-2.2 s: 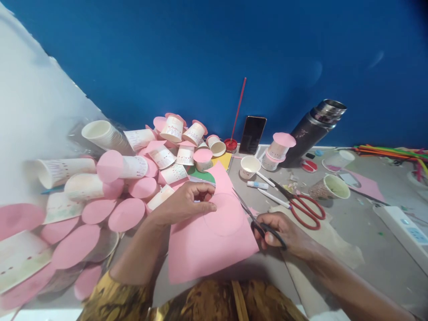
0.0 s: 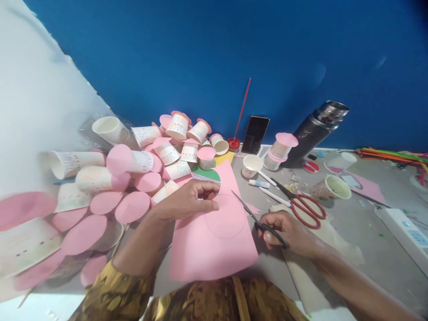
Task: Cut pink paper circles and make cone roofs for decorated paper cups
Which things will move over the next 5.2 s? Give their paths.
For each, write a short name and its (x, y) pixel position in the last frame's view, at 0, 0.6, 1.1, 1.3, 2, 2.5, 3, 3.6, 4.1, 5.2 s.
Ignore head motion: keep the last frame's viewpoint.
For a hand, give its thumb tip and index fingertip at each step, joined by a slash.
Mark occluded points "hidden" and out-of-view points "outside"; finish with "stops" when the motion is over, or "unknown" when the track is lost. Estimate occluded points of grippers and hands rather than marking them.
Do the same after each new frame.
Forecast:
pink paper sheet with traced circle: (215, 230) (212, 231) (209, 233) (207, 234) (205, 239) (204, 242) (200, 246) (198, 251) (196, 254) (196, 255)
black-handled scissors: (257, 221) (256, 222) (256, 223) (257, 224) (259, 225) (260, 226) (261, 228) (261, 229) stops
left hand: (221, 207)/(209, 202) (220, 207)/(214, 203) (219, 209)/(208, 206) (219, 210)/(206, 206) (218, 212)/(203, 205) (221, 215)/(203, 205) (218, 218)/(203, 206) (219, 222)/(203, 208) (220, 224)/(203, 208) (227, 230)/(209, 206)
right hand: (258, 239)/(266, 242) (257, 241)/(266, 242) (256, 238)/(275, 242) (256, 240)/(276, 242) (260, 243)/(275, 246) (261, 244)/(271, 244) (261, 245)/(274, 246) (262, 245)/(279, 247) (264, 248)/(281, 249) (265, 248)/(282, 248)

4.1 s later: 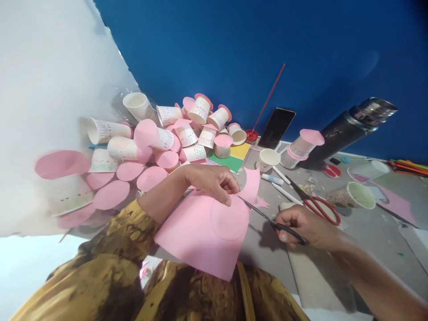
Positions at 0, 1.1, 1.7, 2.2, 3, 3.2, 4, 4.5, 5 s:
pink paper sheet with traced circle: (207, 227) (208, 228) (206, 227) (215, 221) (246, 182) (241, 186) (210, 165) (213, 174) (213, 171)
black-handled scissors: (272, 221) (273, 221) (273, 222) (274, 192) (290, 177) (286, 183) (249, 202) (247, 199) (246, 197)
left hand: (232, 206)/(218, 189) (240, 212)/(224, 188) (237, 215)/(226, 190) (241, 200)/(243, 194) (263, 217)/(256, 221) (266, 222)/(257, 203) (206, 169)/(212, 163) (210, 172)/(221, 167) (211, 171)/(221, 165)
right hand: (272, 236)/(288, 241) (273, 236)/(289, 241) (272, 238)/(289, 242) (265, 221)/(259, 201) (270, 184)/(268, 177) (264, 190)/(262, 186) (244, 214)/(242, 219) (249, 207)/(239, 216) (248, 208)/(238, 217)

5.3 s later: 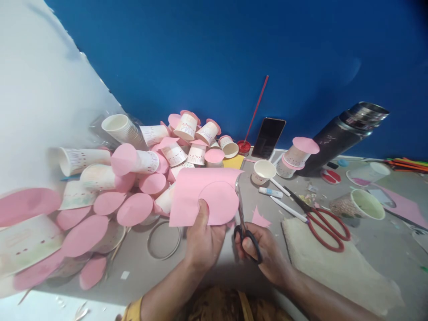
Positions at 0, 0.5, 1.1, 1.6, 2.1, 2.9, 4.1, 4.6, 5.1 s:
black-handled scissors: (243, 224) (243, 224) (246, 228) (249, 228) (248, 229) (246, 229) (245, 230) (244, 232) (243, 235)
left hand: (201, 196)/(215, 188) (202, 194)/(213, 187) (199, 195)/(207, 185) (207, 198)/(216, 190) (206, 198)/(218, 192) (207, 197)/(220, 198) unknown
right hand: (243, 241)/(238, 246) (244, 241)/(241, 249) (252, 244)/(245, 252) (251, 243)/(246, 250) (248, 243)/(245, 249) (241, 247)/(246, 251) (241, 249)/(247, 252) (239, 252)/(248, 255) (237, 256)/(248, 258)

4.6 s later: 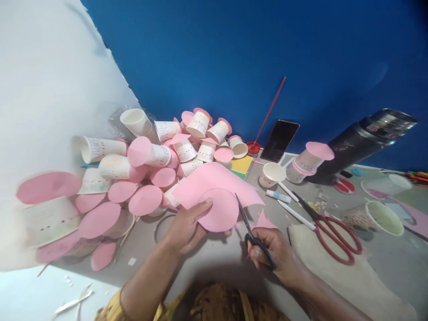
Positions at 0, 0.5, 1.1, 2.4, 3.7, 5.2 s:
pink paper sheet with traced circle: (215, 192) (211, 193) (213, 193) (212, 198) (212, 195) (221, 206)
black-handled scissors: (250, 232) (249, 235) (250, 236) (248, 239) stops
left hand: (214, 197)/(231, 203) (212, 199)/(226, 212) (215, 202)/(228, 208) (216, 206)/(219, 230) (215, 205)/(213, 230) (219, 220)/(225, 212)
right hand: (245, 251)/(253, 256) (242, 255)/(253, 259) (242, 257)/(254, 258) (241, 260)/(256, 262) (244, 262)/(252, 266) (244, 262)/(252, 266)

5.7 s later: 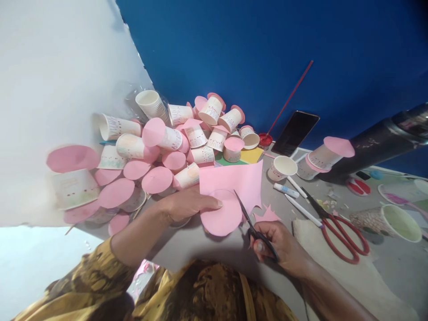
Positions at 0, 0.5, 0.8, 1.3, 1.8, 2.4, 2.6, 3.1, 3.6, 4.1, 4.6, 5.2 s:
pink paper sheet with traced circle: (229, 192) (228, 194) (229, 194) (228, 195) (226, 198) (225, 203) (225, 203) (223, 205) (238, 193) (251, 182) (254, 179) (253, 179)
black-handled scissors: (252, 227) (251, 228) (251, 230) (251, 230) (249, 232) (249, 233) (249, 233) (248, 234) (249, 234) (265, 211) (264, 205) (263, 207)
left hand: (224, 205)/(232, 199) (226, 200)/(233, 194) (226, 200)/(231, 195) (227, 202)/(231, 198) (226, 205)/(228, 204) (223, 210)/(230, 202) (224, 209)/(231, 203) (223, 211)/(224, 206) unknown
right hand: (246, 246)/(255, 251) (246, 249)/(255, 251) (245, 250)/(254, 252) (245, 250)/(255, 252) (244, 255)/(257, 254) (243, 262)/(255, 257) (243, 262)/(256, 257) (242, 262)/(256, 258) (242, 260)/(256, 256) (260, 219)/(261, 232) (261, 211)/(263, 229) (258, 214)/(260, 229)

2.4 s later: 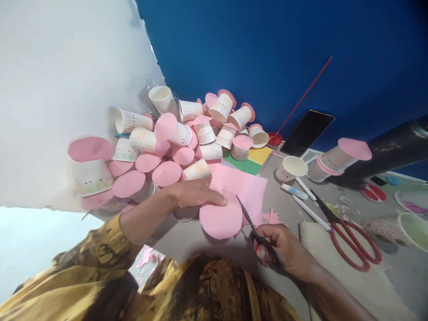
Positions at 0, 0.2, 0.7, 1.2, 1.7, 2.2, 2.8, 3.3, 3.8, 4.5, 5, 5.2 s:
pink paper sheet with traced circle: (233, 199) (233, 199) (230, 201) (245, 190) (260, 180) (263, 177) (261, 177) (259, 178) (256, 180) (258, 184) stops
black-handled scissors: (255, 231) (255, 231) (254, 232) (254, 232) (273, 210) (272, 204) (270, 206) (269, 208) stops
right hand: (248, 258)/(260, 255) (248, 258)/(261, 255) (247, 258)/(261, 256) (248, 256)/(261, 254) (268, 217)/(267, 231) (268, 209)/(269, 228) (265, 212)/(266, 228) (264, 215)/(267, 230) (264, 218)/(268, 232) (263, 217)/(269, 232) (262, 220)/(270, 233) (262, 221)/(270, 233)

